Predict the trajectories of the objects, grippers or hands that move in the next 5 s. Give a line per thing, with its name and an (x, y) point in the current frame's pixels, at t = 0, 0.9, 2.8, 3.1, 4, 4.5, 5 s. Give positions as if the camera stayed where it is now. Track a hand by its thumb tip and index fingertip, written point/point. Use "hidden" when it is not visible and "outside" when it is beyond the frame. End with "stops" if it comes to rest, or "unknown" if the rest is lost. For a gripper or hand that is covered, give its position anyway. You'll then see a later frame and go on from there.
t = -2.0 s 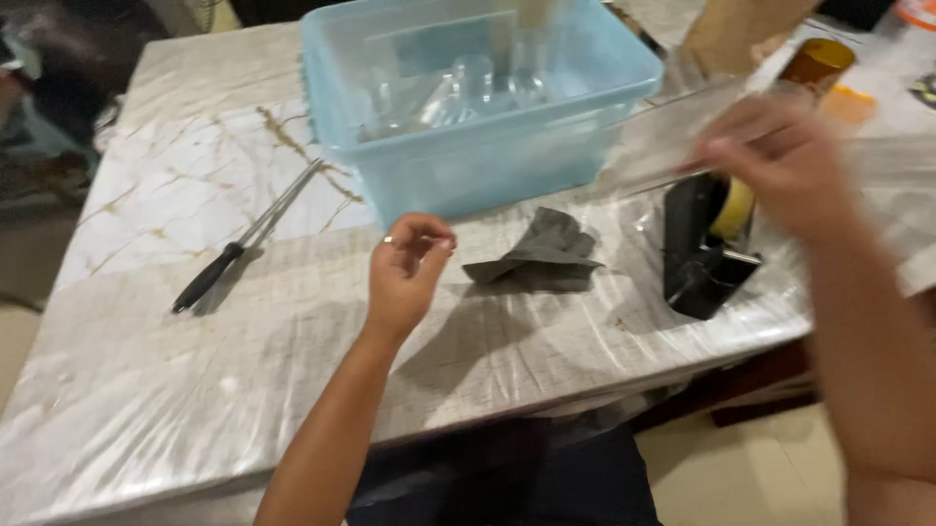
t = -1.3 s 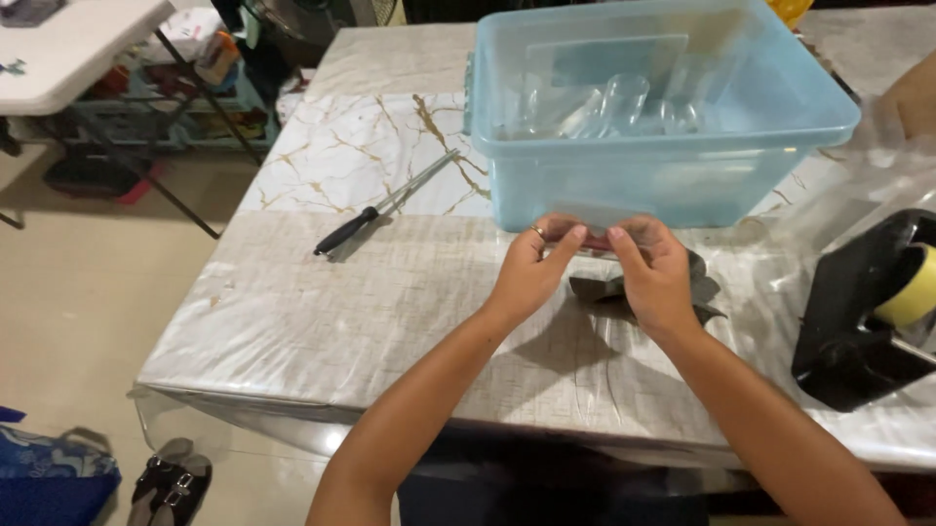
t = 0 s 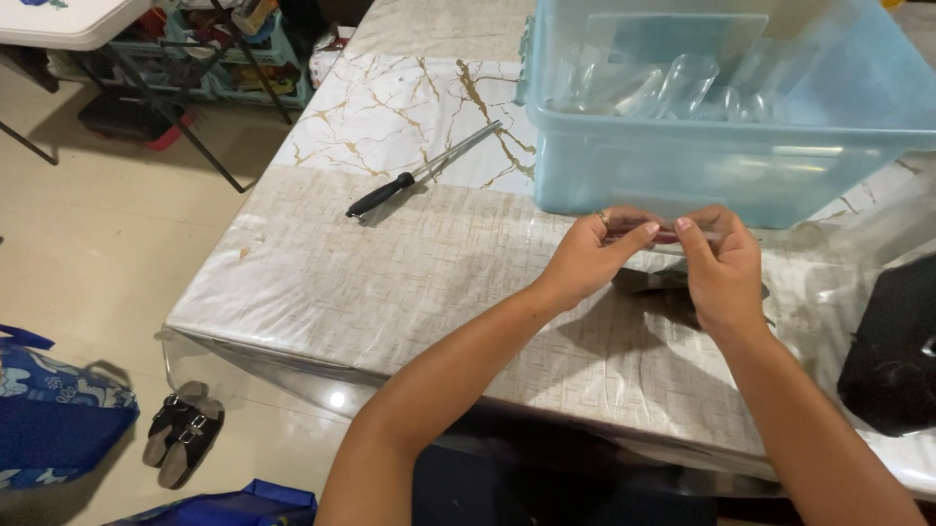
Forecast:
clear plastic sheet tube: (665, 229) (663, 197) (671, 211) (668, 209) (678, 227) stops
left hand: (649, 228)/(659, 224) (653, 215)/(648, 210) (664, 225)/(664, 218) (660, 226)/(656, 219) (673, 241)/(671, 240) stops
right hand: (685, 222)/(683, 222) outside unknown

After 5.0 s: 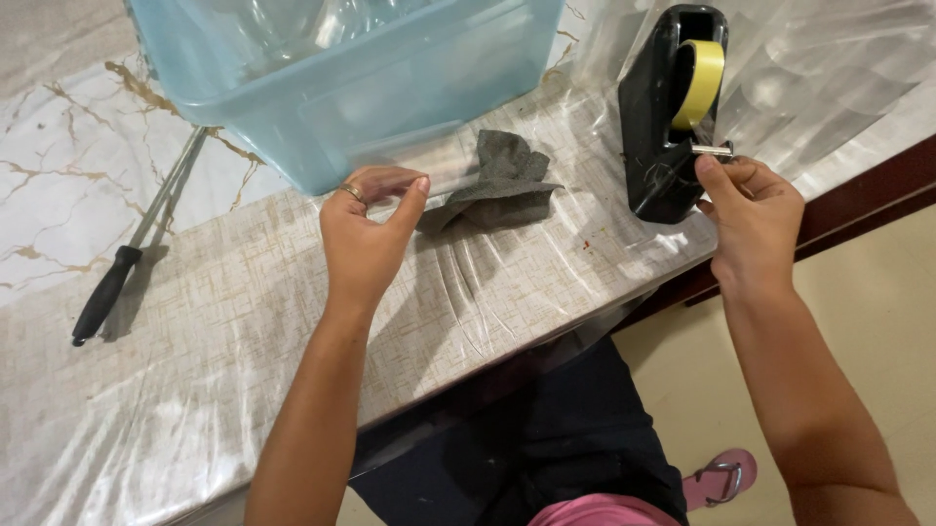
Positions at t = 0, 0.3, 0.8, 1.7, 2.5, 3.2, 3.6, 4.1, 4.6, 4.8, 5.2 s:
clear plastic sheet tube: (418, 164) (416, 164) (417, 164) (371, 151) (369, 150) (367, 141) (344, 130) (389, 150) (381, 160) (376, 163) (371, 165)
left hand: (422, 183)/(421, 181) (422, 185)/(421, 182) (421, 185)/(420, 182) (380, 173)/(380, 159) (390, 179)/(385, 159) (375, 168)/(373, 154) (361, 162)/(359, 152) (385, 177)/(385, 166) (375, 167)/(382, 174) (361, 162)/(381, 175) (336, 158)/(373, 178)
right hand: (704, 160)/(709, 176) (707, 163)/(714, 178) (717, 206)/(725, 212) (413, 157)/(411, 152) (395, 155)/(393, 156) (394, 156)/(397, 144) (419, 134)/(433, 100) (410, 152)/(409, 149) (402, 156)/(396, 164) (403, 154)/(394, 161) (409, 150)/(391, 167)

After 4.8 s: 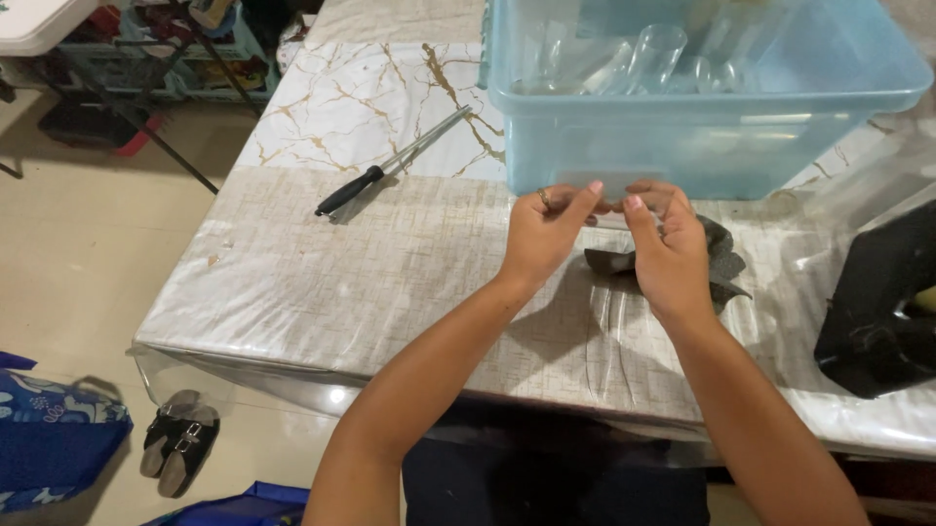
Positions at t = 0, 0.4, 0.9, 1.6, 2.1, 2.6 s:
clear plastic sheet tube: (607, 197) (604, 196) (609, 196) (700, 169) hidden hidden
left hand: (599, 190)/(603, 208) (585, 178)/(599, 206) (612, 204)/(601, 213) (541, 165)/(556, 158) (561, 166)/(576, 161) (567, 171)/(583, 168)
right hand: (633, 200)/(620, 202) (642, 199)/(616, 205) (645, 198)/(622, 196) (726, 185)/(729, 192) unknown

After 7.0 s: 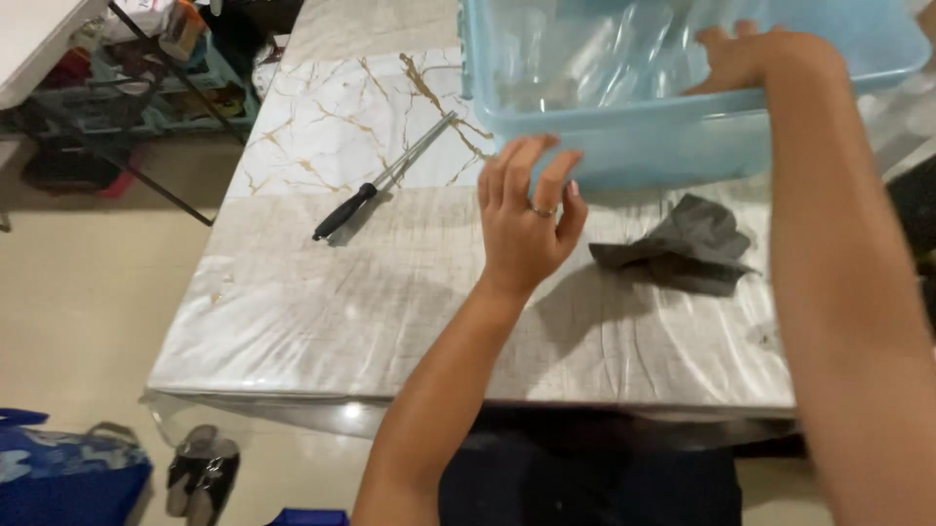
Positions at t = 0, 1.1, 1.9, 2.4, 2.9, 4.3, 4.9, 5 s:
curled clear plastic sheet: hidden hidden (646, 140) (629, 160) (648, 196) (610, 245) (584, 282) (587, 273)
dark grey cloth: (684, 245) (684, 245) (684, 245) (641, 236) (868, 146) (685, 192) (613, 228) (627, 222)
light blue plastic bin: (680, 73) (683, 80) (623, 81) (601, 87) stops
left hand: (568, 179)/(574, 152) (599, 208)/(559, 197) (592, 201)/(577, 169) (576, 201)/(581, 188) (595, 219)/(598, 214) (638, 272)/(604, 152) (581, 214)/(602, 160) (560, 214)/(586, 169)

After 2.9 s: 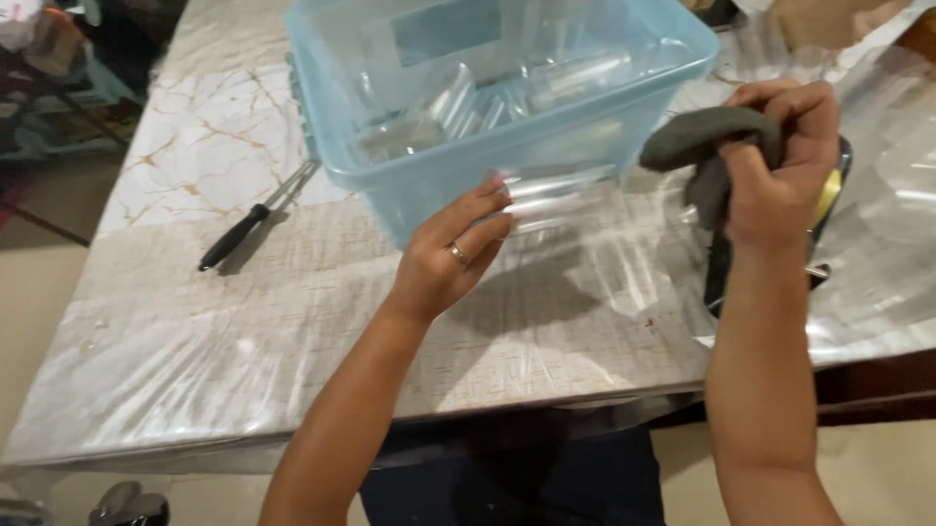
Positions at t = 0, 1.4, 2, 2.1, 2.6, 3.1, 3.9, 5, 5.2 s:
curled clear plastic sheet: (553, 202) (523, 252) (504, 291) (506, 282) (554, 244) (525, 265) (507, 272) (516, 383) (513, 332)
dark grey cloth: (717, 146) (566, 201) (510, 240) (519, 233) (571, 179) (522, 188) (474, 229) (468, 349) (472, 300)
left hand: (507, 228)/(507, 224) (547, 278)/(506, 162) (481, 227)/(511, 168) (466, 228)/(499, 177) (547, 255)/(530, 187) (504, 228)/(507, 181) (441, 203)/(491, 179) (411, 186)/(458, 206) (405, 183)/(454, 204)
right hand: (704, 149)/(732, 140) (541, 206)/(555, 183) (513, 242)/(511, 225) (514, 245)/(508, 225) (566, 176)/(581, 178) (520, 216)/(525, 191) (507, 250)/(483, 221) (506, 412)/(463, 362) (512, 339)/(500, 332)

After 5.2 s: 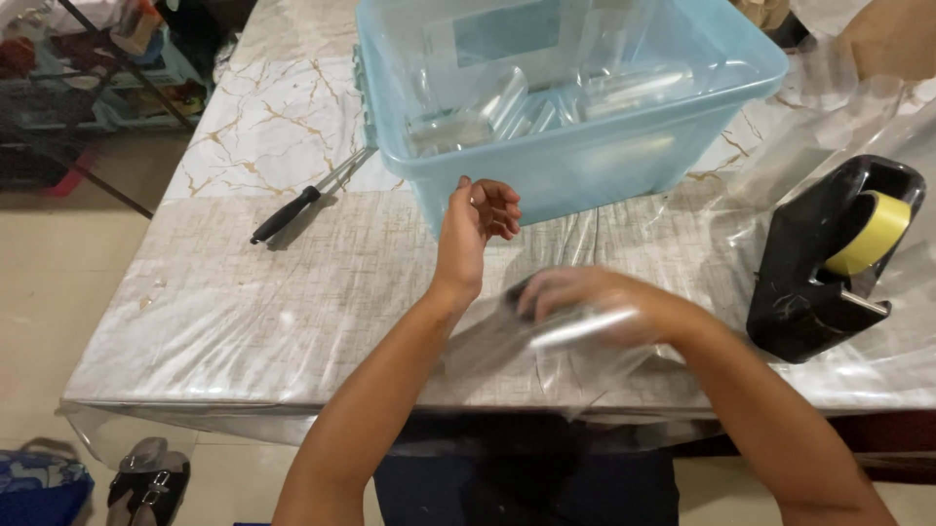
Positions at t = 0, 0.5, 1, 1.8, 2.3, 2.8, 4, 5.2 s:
curled clear plastic sheet: (556, 336) (680, 237) (665, 269) (645, 273) (635, 267) (585, 228) (578, 237) (572, 251)
dark grey cloth: (524, 300) (700, 202) (661, 242) (664, 204) (608, 218) (657, 240) (597, 224) (590, 253)
left hand: (465, 179)/(510, 203) (525, 211)/(518, 179) (590, 281)/(601, 191) (618, 317)/(606, 215) (599, 282)/(574, 246) (548, 198)/(555, 198) (516, 191)/(588, 194) (539, 214)/(585, 231)
right hand: (554, 343)/(542, 334) (696, 162)/(708, 162) (615, 230)/(631, 229) (619, 214)/(660, 188) (603, 220)/(596, 224) (630, 254)/(657, 215) (596, 263)/(610, 162) (589, 300)/(588, 194)

